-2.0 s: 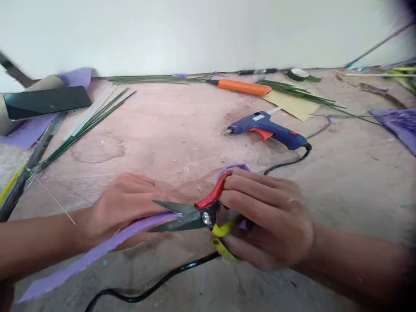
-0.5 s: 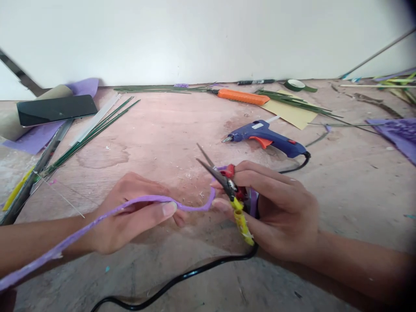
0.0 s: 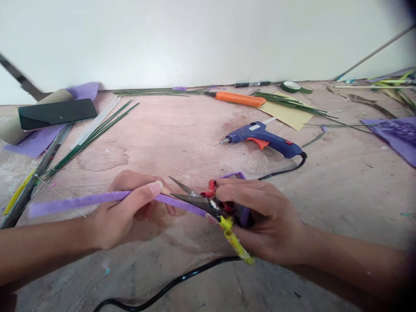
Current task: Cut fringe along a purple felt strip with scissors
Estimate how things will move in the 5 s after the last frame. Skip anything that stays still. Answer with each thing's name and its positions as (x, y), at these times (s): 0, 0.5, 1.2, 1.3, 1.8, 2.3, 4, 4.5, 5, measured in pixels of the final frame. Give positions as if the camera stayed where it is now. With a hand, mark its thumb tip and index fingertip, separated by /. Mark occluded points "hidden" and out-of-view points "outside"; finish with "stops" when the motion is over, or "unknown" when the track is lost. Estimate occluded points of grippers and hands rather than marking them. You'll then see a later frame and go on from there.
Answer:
scissors with red and yellow handles: (215, 211) (232, 194) (241, 194) (242, 194) (211, 209) (205, 216) (204, 219) (202, 220) (204, 224)
purple felt strip: (177, 203) (195, 201) (196, 191) (198, 192) (180, 197) (173, 210) (173, 212) (150, 219) (179, 211)
left hand: (164, 186)/(174, 215) (135, 161)/(176, 221) (169, 184)/(171, 205) (168, 182)/(172, 206) (168, 199)/(187, 201) (171, 207)/(184, 213) (176, 221)/(180, 223) (180, 223)/(180, 232) (184, 218)/(200, 223)
right hand: (215, 212)/(218, 216) (222, 199)/(219, 201) unknown

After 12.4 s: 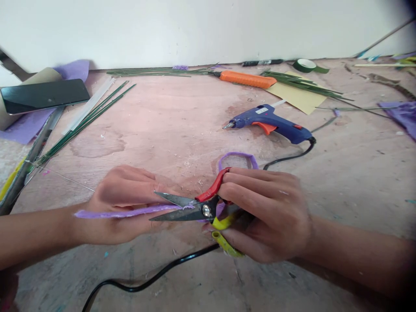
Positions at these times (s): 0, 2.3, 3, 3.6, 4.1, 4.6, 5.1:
purple felt strip: (176, 207) (166, 210) (174, 199) (172, 204) (171, 207) (170, 210) (169, 214)
left hand: (177, 219)/(192, 215) (181, 221)/(197, 220) (171, 205)/(183, 208) (174, 208)/(189, 214) (179, 218)/(185, 220) unknown

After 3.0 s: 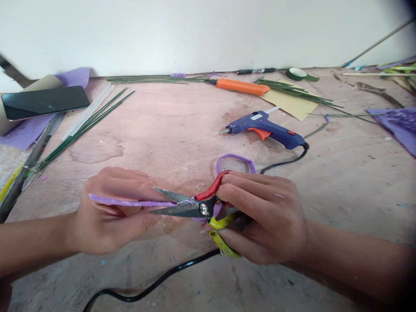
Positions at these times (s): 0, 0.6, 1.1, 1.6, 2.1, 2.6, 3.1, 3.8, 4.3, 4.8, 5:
scissors with red and yellow handles: (203, 209) (202, 215) (202, 216) (202, 221) (201, 222) (200, 222) (199, 222) (198, 224) (223, 216) (206, 242) (206, 240)
purple felt strip: (171, 205) (170, 210) (169, 213) (168, 216) (167, 220) (165, 218) (164, 217) (157, 221) (187, 211) (186, 214) (185, 217)
left hand: (168, 210)/(180, 214) (172, 214)/(186, 220) (176, 224)/(182, 226) unknown
right hand: (208, 212)/(221, 213) (207, 215)/(219, 216) (206, 219)/(218, 217) (206, 222)/(217, 218) (206, 223)/(218, 219) (206, 221)/(217, 220) (206, 220)/(217, 221) (209, 220)/(218, 225) (206, 224)/(228, 217) (208, 221)/(210, 230) (208, 222)/(209, 229)

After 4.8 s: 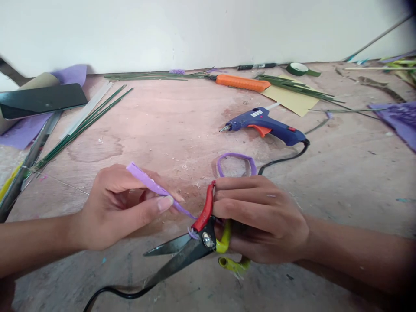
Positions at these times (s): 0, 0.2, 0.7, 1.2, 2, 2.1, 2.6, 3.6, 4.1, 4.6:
scissors with red and yellow handles: (207, 239) (207, 237) (206, 233) (209, 200) (249, 164) (234, 182) (203, 203) (202, 207) stops
purple felt strip: (186, 212) (185, 215) (186, 215) (157, 179) (215, 203) (210, 203) (171, 195) (169, 200) stops
left hand: (170, 201)/(187, 205) (173, 203)/(182, 207) (180, 208)/(181, 213) (169, 190)/(178, 181) (170, 191)/(177, 186) (173, 192)/(178, 189) (167, 196)/(168, 205) (164, 199)/(173, 203) (167, 199)/(177, 202) (167, 206)/(176, 208)
right hand: (208, 219)/(210, 228) (208, 220)/(209, 227) (209, 215)/(212, 227) (218, 196)/(222, 207) (223, 183)/(236, 179) (222, 195)/(234, 189) (208, 206)/(219, 205) (212, 207)/(223, 211) stops

